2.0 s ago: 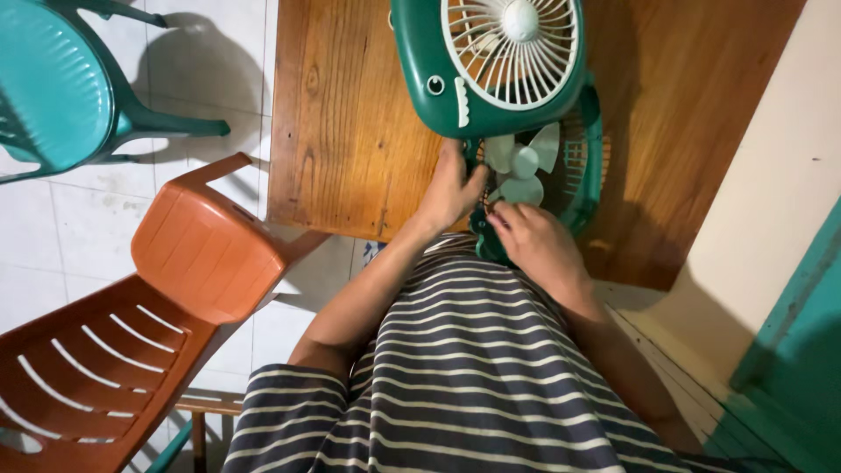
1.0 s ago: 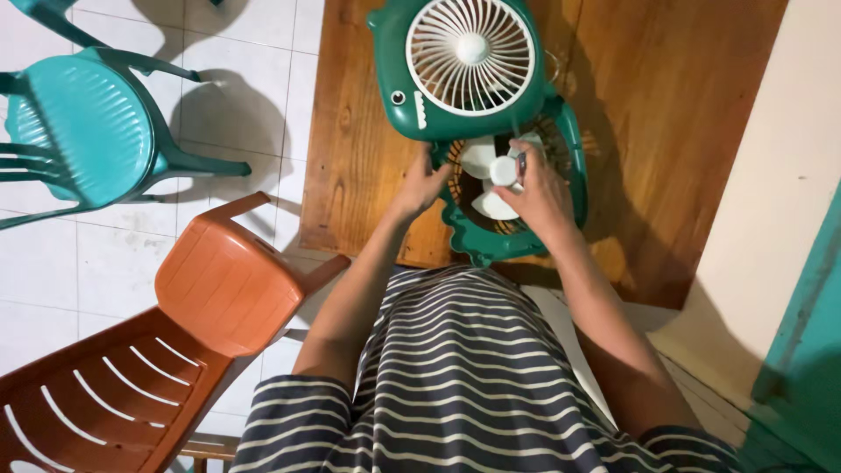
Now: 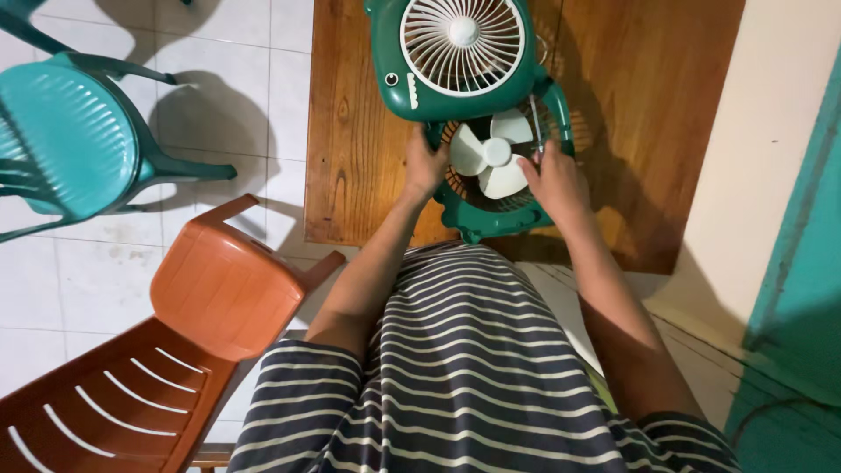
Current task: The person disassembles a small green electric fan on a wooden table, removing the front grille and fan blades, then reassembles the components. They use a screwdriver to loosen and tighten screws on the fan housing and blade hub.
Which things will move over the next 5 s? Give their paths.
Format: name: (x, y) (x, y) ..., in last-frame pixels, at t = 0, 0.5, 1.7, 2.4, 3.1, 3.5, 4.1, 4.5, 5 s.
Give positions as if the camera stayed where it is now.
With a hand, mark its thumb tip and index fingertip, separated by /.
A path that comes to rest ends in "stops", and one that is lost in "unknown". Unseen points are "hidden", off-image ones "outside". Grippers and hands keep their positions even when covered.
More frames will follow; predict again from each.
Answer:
green fan rear housing with cord: (501, 158) (503, 163) (497, 159) (489, 160) (484, 154) (481, 156) (507, 139) (503, 155) (523, 147)
green fan front cover with white grille: (455, 37) (464, 43) (441, 51) (445, 42) (438, 39) (436, 41) (481, 34) (549, 38) (577, 72)
white three-blade fan propeller: (497, 152) (500, 158) (494, 152) (496, 152) (484, 145) (475, 145) (514, 136) (501, 142) (515, 136)
small dark-handled screwdriver: (537, 131) (572, 154) (598, 149) (590, 155) (598, 151) (602, 153) (589, 150) (587, 151) (649, 135)
left hand: (446, 144)/(433, 116) (448, 149)/(435, 120) (458, 174)/(425, 144) (498, 151)/(470, 118) (471, 169)/(465, 145) (572, 160)/(513, 105) (502, 202)/(489, 146) (458, 190)/(468, 145) (449, 170)/(449, 140)
right hand: (519, 162)/(543, 158) (541, 182)/(566, 183) (546, 171)/(576, 167) (553, 170)/(570, 175) (568, 163)/(577, 172) (576, 160)/(578, 167) (565, 154)/(562, 163) (581, 152)/(557, 152) (600, 127)/(624, 135)

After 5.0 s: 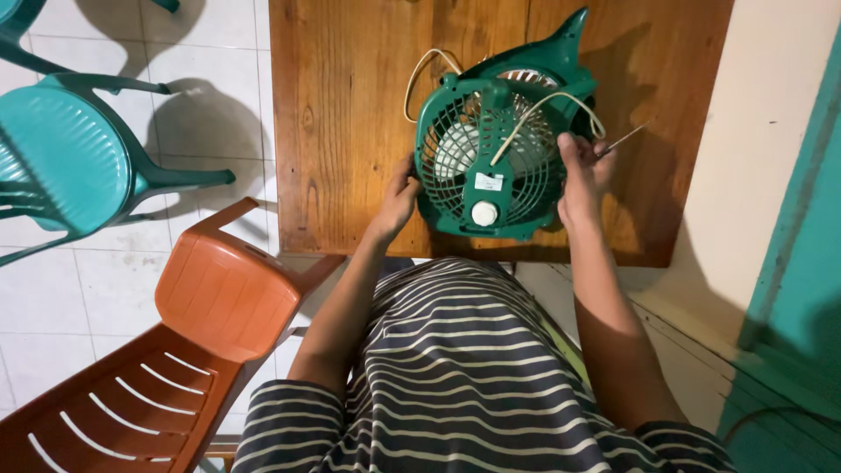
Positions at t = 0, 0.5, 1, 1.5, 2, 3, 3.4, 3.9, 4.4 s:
green fan rear housing with cord: (491, 155) (482, 138) (466, 125) (456, 121) (456, 121) (456, 121) (456, 121) (457, 129) (478, 110)
green fan front cover with white grille: (539, 79) (545, 77) (532, 76) (532, 76) (532, 76) (532, 76) (532, 76) (532, 76) (548, 57)
white three-blade fan propeller: (480, 147) (473, 124) (455, 110) (439, 105) (439, 105) (439, 105) (439, 105) (447, 112) (465, 95)
small dark-handled screwdriver: (615, 145) (588, 151) (605, 159) (521, 125) (499, 115) (456, 127) (456, 135) (652, 85) (570, 143)
left hand: (416, 182)/(415, 151) (410, 147)/(414, 117) (470, 168)/(463, 132) (458, 135)/(417, 106) (458, 138)/(425, 103) (466, 141)/(432, 105) (468, 144)/(434, 107) (466, 155)/(435, 107) (465, 159)/(416, 97)
right hand: (563, 138)/(590, 143) (555, 139)/(574, 151) (574, 166)/(583, 172) (522, 127)/(519, 115) (501, 122)/(501, 107) (468, 141)/(458, 127) (461, 149)/(454, 132) (595, 124)/(616, 117) (528, 154)/(558, 130)

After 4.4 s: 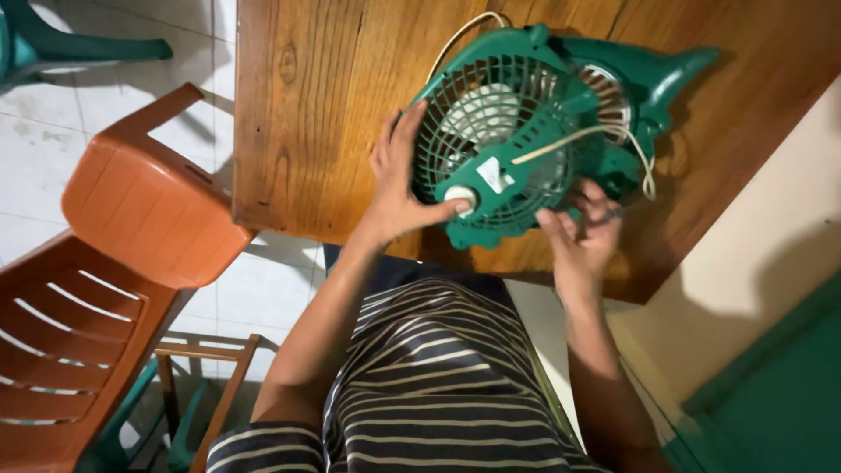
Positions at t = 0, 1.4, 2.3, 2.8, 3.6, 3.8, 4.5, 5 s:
green fan rear housing with cord: (499, 138) (549, 177) (514, 177) stops
green fan front cover with white grille: (611, 95) (494, 40) (513, 71) stops
white three-blade fan propeller: (489, 121) (536, 151) (529, 170) stops
small dark-handled screwdriver: (598, 219) (654, 244) (599, 271) (587, 256) (558, 238) (551, 243) (543, 230) (575, 253)
left hand: (467, 210)/(422, 107) (512, 231)/(480, 133) (535, 219)/(532, 154) (531, 214)/(529, 153) (526, 216)/(522, 155) stops
right hand: (544, 214)/(590, 195) (588, 238)/(625, 225) (602, 289)/(608, 268) (591, 273)/(593, 258) (560, 253)/(571, 244) (554, 262)/(564, 247) (560, 254)/(558, 244) (558, 252)/(584, 228)

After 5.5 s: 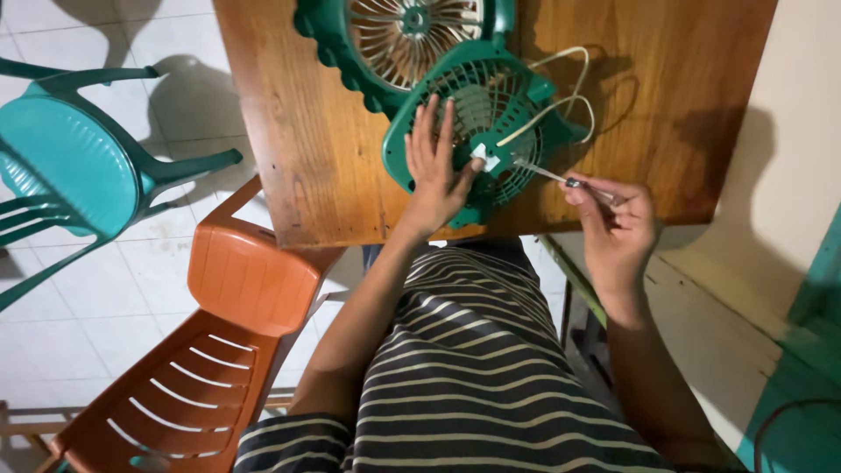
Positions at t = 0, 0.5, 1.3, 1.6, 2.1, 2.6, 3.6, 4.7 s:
small dark-handled screwdriver: (565, 180) (552, 182) (527, 176) (505, 169) (488, 161) (495, 168) (518, 184) (534, 189)
left hand: (480, 160)/(448, 104) (486, 163)/(458, 105) (486, 165)/(452, 108) (484, 165)/(449, 108) (485, 169)/(452, 112) (485, 172)/(451, 116) (490, 177)/(459, 120) (492, 180)/(462, 124)
right hand: (577, 190)/(591, 182) (564, 189)/(570, 175) (534, 186)/(544, 172) (505, 180)/(516, 166) (494, 178)/(497, 165) (504, 184)/(500, 160) (515, 190)/(520, 172) (524, 193)/(534, 165)

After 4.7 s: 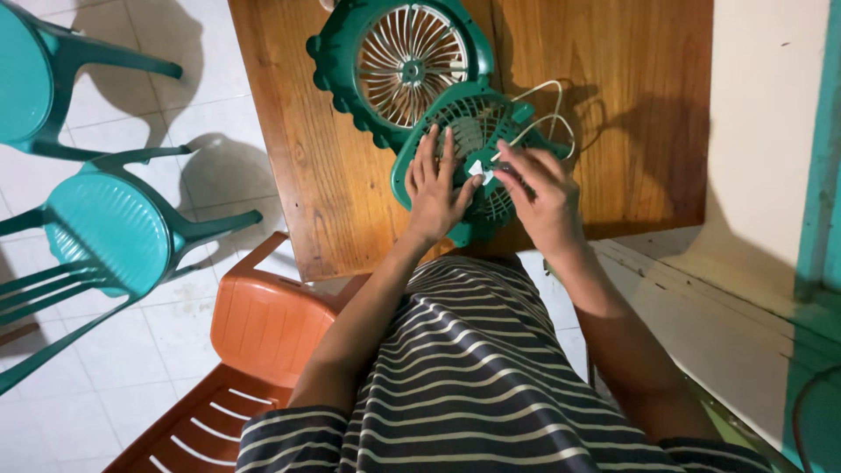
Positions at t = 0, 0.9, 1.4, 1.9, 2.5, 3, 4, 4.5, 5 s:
small dark-handled screwdriver: (507, 171) (527, 174) (504, 179) (495, 169) (509, 163) (513, 172) (512, 166) (509, 163) (532, 153)
left hand: (479, 181)/(446, 134) (481, 176)/(449, 126) (481, 174)/(447, 126) (481, 177)/(450, 130) (507, 182)/(519, 140) (513, 181)/(514, 162) (499, 182)/(509, 150) (504, 169)/(505, 152) (513, 176)/(525, 155)
right hand: (500, 177)/(502, 148) (533, 182)/(537, 171) (497, 180)/(504, 168) (493, 175)/(493, 160) (523, 171)/(509, 109) (508, 179)/(513, 146) (508, 174)/(507, 121) (507, 173)/(513, 124) (533, 172)/(538, 122)

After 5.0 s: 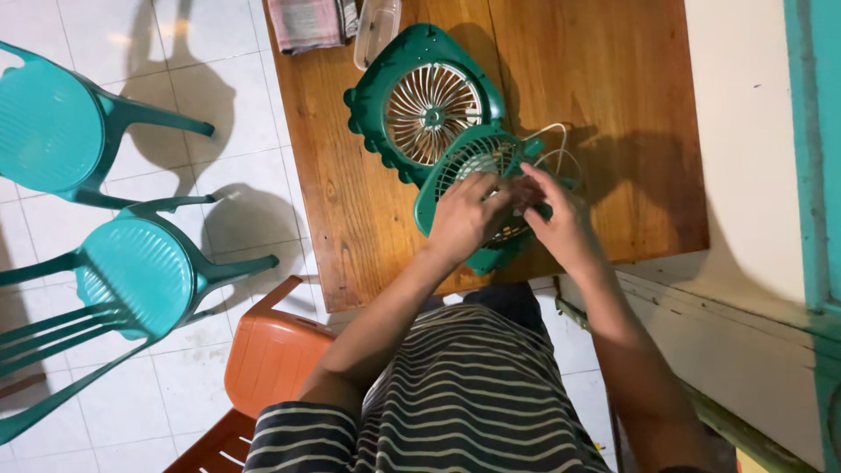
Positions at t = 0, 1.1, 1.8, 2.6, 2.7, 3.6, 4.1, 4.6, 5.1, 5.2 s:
small dark-handled screwdriver: (520, 192) (481, 204) (486, 193) (490, 195) (489, 196) (492, 205) (486, 218) (481, 206) (487, 195) (484, 196)
left hand: (504, 212)/(514, 193) (468, 219)/(480, 206) (470, 207)/(480, 194) (485, 210)/(478, 186) (478, 223)/(449, 166) (476, 235)/(436, 177) (475, 233)/(434, 175) (477, 235)/(437, 176) (480, 209)/(486, 194) (488, 209)/(483, 192)
right hand: (523, 209)/(523, 165) (492, 220)/(481, 182) (488, 206)/(478, 169) (487, 202)/(486, 178) (487, 204)/(482, 187) (484, 212)/(476, 202) (487, 221)/(475, 207) (478, 214)/(477, 177) (489, 214)/(486, 161) (485, 217)/(481, 166)

